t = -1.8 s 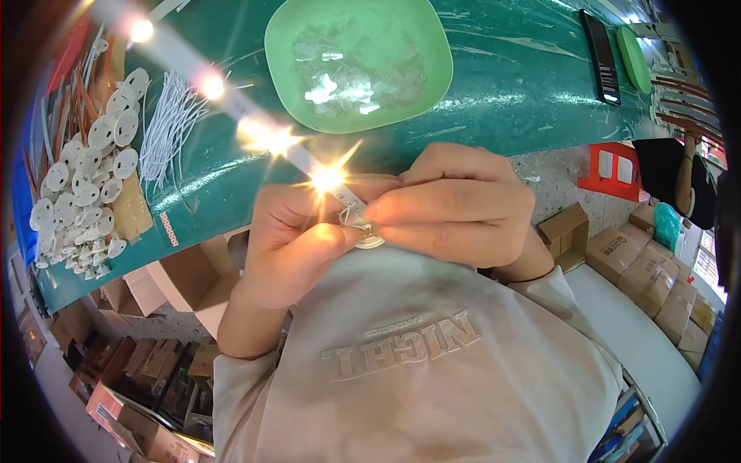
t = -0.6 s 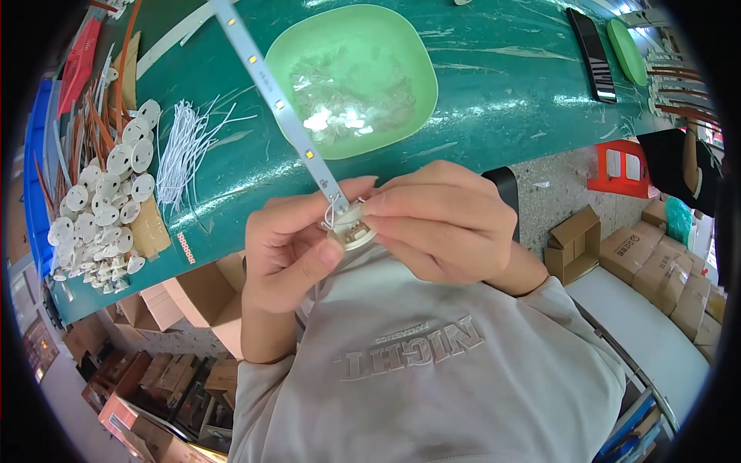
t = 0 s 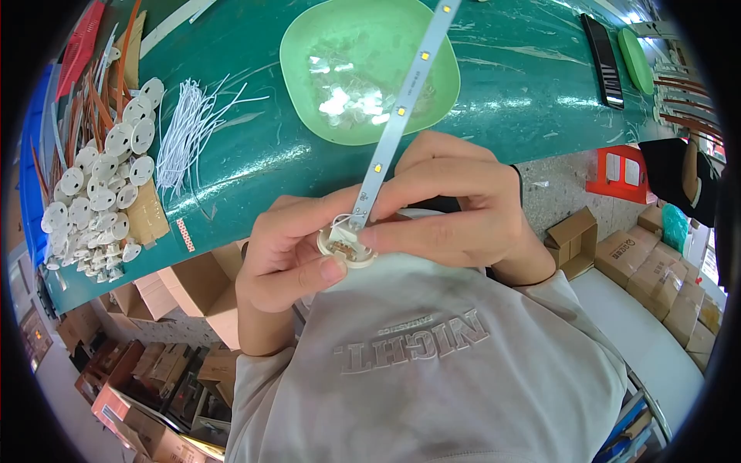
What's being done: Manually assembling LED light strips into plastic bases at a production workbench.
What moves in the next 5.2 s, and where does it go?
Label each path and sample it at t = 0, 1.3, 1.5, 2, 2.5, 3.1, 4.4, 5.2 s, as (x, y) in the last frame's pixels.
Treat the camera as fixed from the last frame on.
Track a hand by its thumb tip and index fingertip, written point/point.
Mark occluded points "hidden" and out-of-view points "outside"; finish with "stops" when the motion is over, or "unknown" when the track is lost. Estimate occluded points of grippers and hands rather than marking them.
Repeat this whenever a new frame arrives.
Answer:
LED strip with white round base: (396, 125) (256, 80) (239, 85) (213, 103) (234, 79) (190, 90) (184, 53) (233, 63)
left hand: (339, 268)/(373, 185) (304, 201)/(312, 128) (306, 203)/(309, 131) (258, 218)/(282, 111) (298, 215)/(311, 110) (258, 191)/(277, 99) (186, 142)/(228, 46) (222, 180)/(270, 75)
right hand: (382, 241)/(375, 233) (349, 54)/(340, 41) (365, 55)/(355, 44) (354, 191)/(357, 182) (389, 193)/(380, 174) (382, 153)/(397, 149) (358, 132)/(365, 116) (381, 146)/(398, 143)

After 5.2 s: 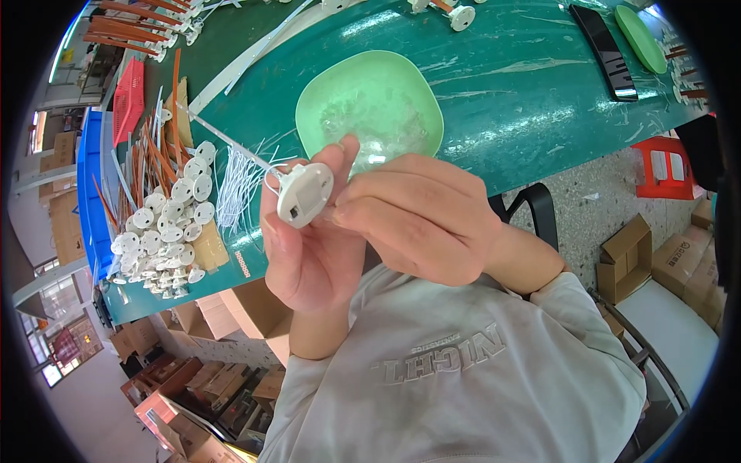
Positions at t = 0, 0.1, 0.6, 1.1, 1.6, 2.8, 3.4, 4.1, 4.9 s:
LED strip with white round base: (249, 154) (252, 152) (228, 150) (80, 242) (90, 229) hidden hidden hidden hidden
LED strip with white round base: hidden hidden hidden hidden hidden outside outside (308, 132) (276, 139)
left hand: (253, 229)/(276, 157) (268, 233)/(297, 155) (313, 222)/(309, 166) (128, 258)/(127, 246) (98, 251)/(94, 255) (332, 190)/(329, 187) (355, 218)/(355, 210) (341, 224)/(361, 171) (334, 239)/(340, 184)
right hand: (355, 199)/(347, 201) (355, 198)/(349, 198) (365, 205)/(347, 200) (420, 156)/(418, 156) (393, 150)/(392, 153) outside outside (377, 226)/(378, 210) (365, 223)/(359, 216)

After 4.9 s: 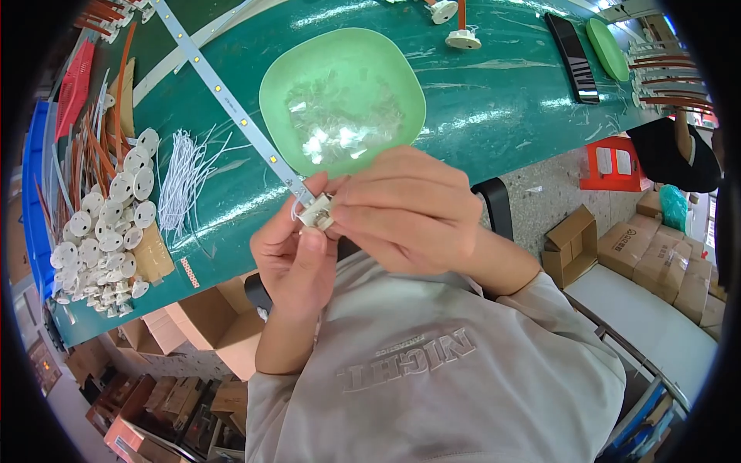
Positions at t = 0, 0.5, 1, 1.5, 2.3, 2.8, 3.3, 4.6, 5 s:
LED strip with white round base: (241, 118) (231, 103) (217, 116) (224, 124) (231, 135) (215, 147) (34, 231) hidden hidden
LED strip with white round base: (462, 16) (462, 16) (462, 16) (462, 16) (462, 16) (462, 16) (462, 16) (290, 101) (241, 123)
left hand: (305, 237)/(309, 174) (275, 203)/(290, 159) (268, 201)/(287, 153) (272, 200)/(299, 131) (277, 239)/(306, 154) (291, 232)/(289, 146) (66, 269)/(70, 261) (341, 254)/(366, 191) (292, 256)/(337, 177)
right hand: (342, 218)/(341, 209) (348, 89)/(336, 79) (357, 150)/(353, 135) (334, 192)/(331, 186) (331, 212)/(336, 210) (329, 207)/(327, 204) (443, 193)/(432, 173) (366, 237)/(355, 232) (343, 244)/(340, 237)

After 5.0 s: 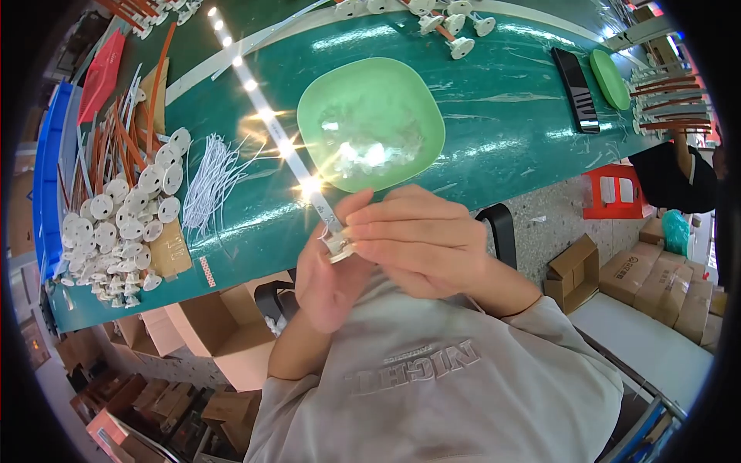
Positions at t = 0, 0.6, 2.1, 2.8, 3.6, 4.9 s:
LED strip with white round base: (278, 134) (300, 146) (360, 167) (385, 158) (406, 162) (379, 152)
left hand: (323, 256)/(363, 192) (324, 259)/(369, 203) (335, 270)/(323, 198) (352, 262)/(334, 191) (355, 263)/(349, 189) (340, 243)/(335, 187)
right hand: (367, 251)/(367, 242) (367, 253)/(370, 253) (390, 229)/(388, 221) (385, 218)/(385, 202) (383, 235)/(372, 226) (434, 166)/(436, 165)

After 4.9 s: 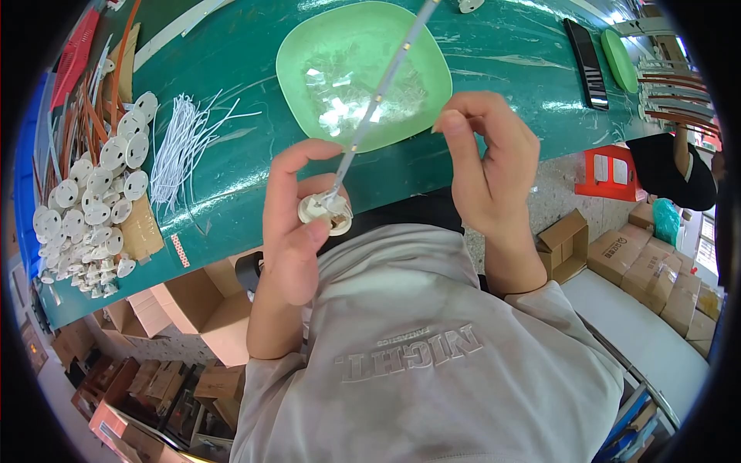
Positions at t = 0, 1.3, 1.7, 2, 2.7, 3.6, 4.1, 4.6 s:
LED strip with white round base: (373, 106) (355, 112) (346, 107) (322, 103) (400, 109) (339, 119) (230, 91) (230, 82)
left hand: (327, 213)/(321, 146) (330, 219)/(306, 135) (321, 211)/(309, 139) (307, 215)/(296, 141) (371, 221)/(329, 169) (257, 194)/(337, 157) (209, 174)/(258, 157) (218, 173)/(268, 167)
right hand: (441, 123)/(443, 122) (364, 186)/(368, 178) (469, 86)/(468, 83) (524, 62)/(530, 46) (399, 170)/(386, 136) (391, 180)/(390, 171) (484, 46)/(483, 39) (404, 46)/(394, 33)

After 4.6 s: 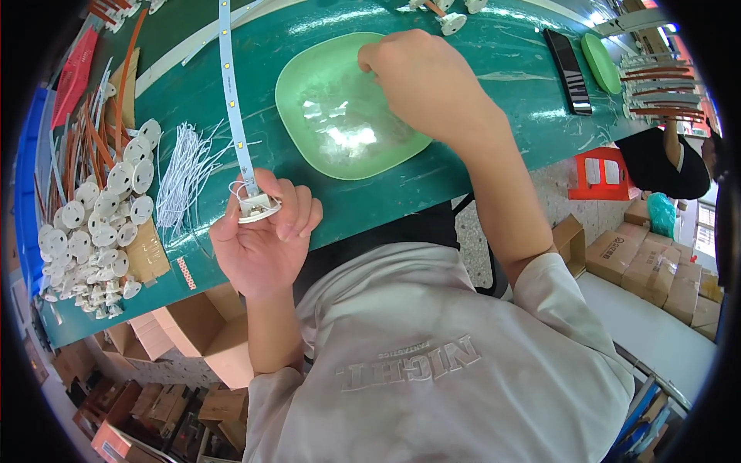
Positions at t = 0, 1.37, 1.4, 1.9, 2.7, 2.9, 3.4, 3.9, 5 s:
LED strip with white round base: (234, 113) (354, 248) (361, 253) (346, 273) hidden hidden hidden hidden hidden
left hand: (225, 199)/(272, 193) (360, 302)/(408, 259) (362, 301)/(418, 266) (391, 314)/(420, 260) unknown
right hand: (393, 73)/(382, 61) (411, 297)/(415, 301) (412, 299)/(418, 303) (411, 296)/(424, 302) (470, 253)/(474, 262) (438, 273)/(445, 274) (439, 344)/(437, 337) (525, 354)/(526, 319) (412, 2)/outside

